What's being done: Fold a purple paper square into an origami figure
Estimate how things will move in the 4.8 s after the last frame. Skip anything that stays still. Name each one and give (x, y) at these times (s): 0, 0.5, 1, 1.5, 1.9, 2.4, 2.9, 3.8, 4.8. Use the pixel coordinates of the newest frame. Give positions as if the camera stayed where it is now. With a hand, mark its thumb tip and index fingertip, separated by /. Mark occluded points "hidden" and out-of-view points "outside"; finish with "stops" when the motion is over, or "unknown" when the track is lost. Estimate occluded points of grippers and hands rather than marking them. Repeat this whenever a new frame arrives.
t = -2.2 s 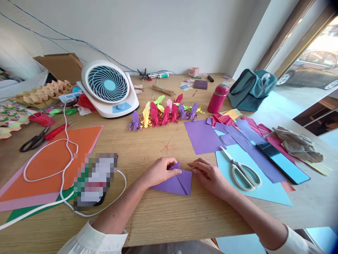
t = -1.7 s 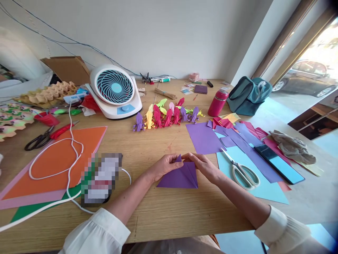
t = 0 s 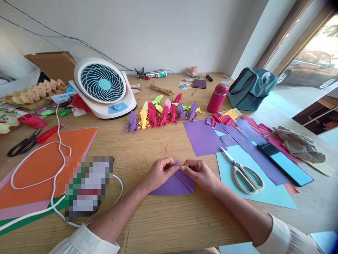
folded purple origami paper: (176, 183) (175, 180) (175, 176) (174, 179) (176, 186) (176, 191) (178, 193) (174, 188) (180, 175)
left hand: (180, 166)/(171, 171) (177, 164)/(169, 170) (173, 160)/(167, 166) (177, 167)/(168, 171) (180, 171)/(169, 175) (182, 176)/(175, 179) (184, 179)/(175, 180) (182, 173)/(175, 173) (183, 169)/(179, 168)
right hand: (180, 168)/(187, 175) (181, 165)/(189, 173) (188, 157)/(190, 168) (182, 164)/(186, 170) (180, 170)/(185, 175) (180, 172)/(185, 178) (180, 174)/(187, 179) (182, 170)/(191, 175) (184, 166)/(192, 170)

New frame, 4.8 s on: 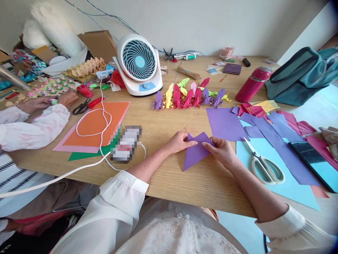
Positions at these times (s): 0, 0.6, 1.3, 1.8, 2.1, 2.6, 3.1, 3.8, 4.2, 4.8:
folded purple origami paper: (196, 150) (197, 145) (199, 141) (197, 146) (196, 147) (195, 152) (191, 152) stops
left hand: (201, 144)/(196, 145) (197, 138)/(191, 141) (193, 135)/(187, 139) (194, 136)/(189, 140) (194, 140)/(191, 140) (196, 141)/(199, 142) (191, 142)/(188, 139) (190, 139)/(187, 138) (193, 138)/(187, 136) (193, 142)/(191, 140)
right hand: (202, 143)/(208, 149) (208, 137)/(212, 149) (213, 133)/(210, 147) (206, 139)/(204, 141) (203, 141)/(205, 142) (202, 145)/(203, 136) (199, 153)/(195, 149) (205, 153)/(196, 149) stops

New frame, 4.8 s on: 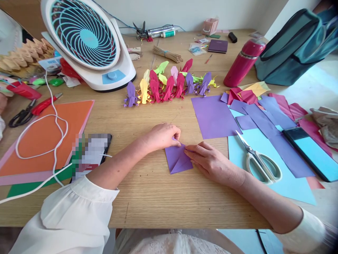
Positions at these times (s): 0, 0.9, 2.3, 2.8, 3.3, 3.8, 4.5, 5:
folded purple origami paper: (178, 158) (179, 157) (177, 155) (178, 156) (181, 163) (183, 166) (186, 169) (189, 171)
left hand: (179, 145)/(176, 143) (178, 140)/(178, 138) (181, 140)/(182, 142) (180, 142)/(180, 145) (179, 154)/(182, 154) (181, 162)/(185, 158) (180, 165)/(184, 164) (179, 167)/(185, 165)
right hand: (194, 159)/(184, 156) (193, 159)/(184, 155) (194, 159)/(182, 151) (194, 160)/(184, 151) (195, 161)/(185, 155) (193, 169)/(186, 163) (195, 170)/(186, 164) (199, 168)/(190, 159)

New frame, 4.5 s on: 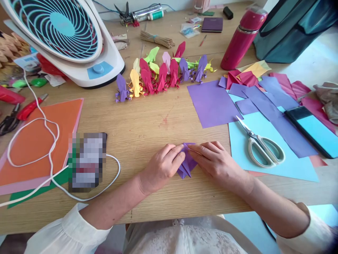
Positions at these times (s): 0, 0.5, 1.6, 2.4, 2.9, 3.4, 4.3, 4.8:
left hand: (181, 157)/(184, 155) (179, 159)/(185, 156) (180, 171)/(186, 161) (176, 171)/(189, 164) (178, 175)/(191, 170) stops
right hand: (196, 161)/(187, 155) (200, 158)/(191, 150) (196, 181)/(188, 158) (201, 183)/(190, 161) (204, 184)/(191, 165) (205, 183)/(192, 167) (212, 182)/(196, 176) (213, 187)/(194, 179)

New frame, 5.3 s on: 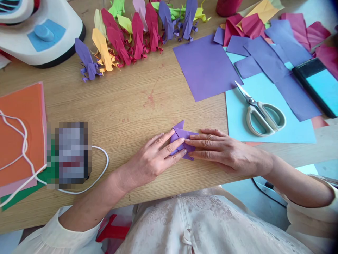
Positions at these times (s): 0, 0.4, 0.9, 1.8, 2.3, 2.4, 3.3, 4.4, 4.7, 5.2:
left hand: (170, 156)/(186, 152) (169, 156)/(186, 153) (169, 156)/(186, 152) (171, 157)/(176, 139) (172, 160)/(177, 140) (172, 161)/(177, 140) (172, 159)/(178, 140) (169, 159)/(180, 145) (170, 160)/(178, 142) (171, 161)/(178, 142)

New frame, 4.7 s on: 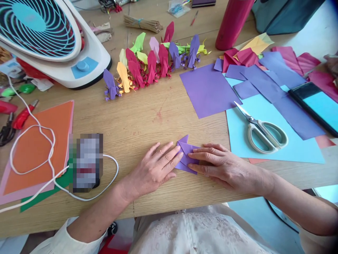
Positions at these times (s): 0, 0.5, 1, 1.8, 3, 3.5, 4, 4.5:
folded purple origami paper: (186, 155) (186, 155) (187, 154) (188, 155) (190, 155) (191, 155) (188, 163) (181, 151)
left hand: (175, 172)/(183, 155) (176, 173)/(183, 155) (187, 189)/(188, 157) (189, 181)/(187, 155) (184, 138)/(181, 144) (188, 138)/(182, 147) (193, 141)/(182, 151) (182, 140)/(182, 142)
right hand: (206, 175)/(187, 168) (206, 174)/(188, 169) (208, 175)/(189, 170) (206, 183)/(194, 178) (209, 181)/(194, 177) (209, 181)/(193, 177) (196, 147)/(193, 144) (184, 141)/(188, 139)

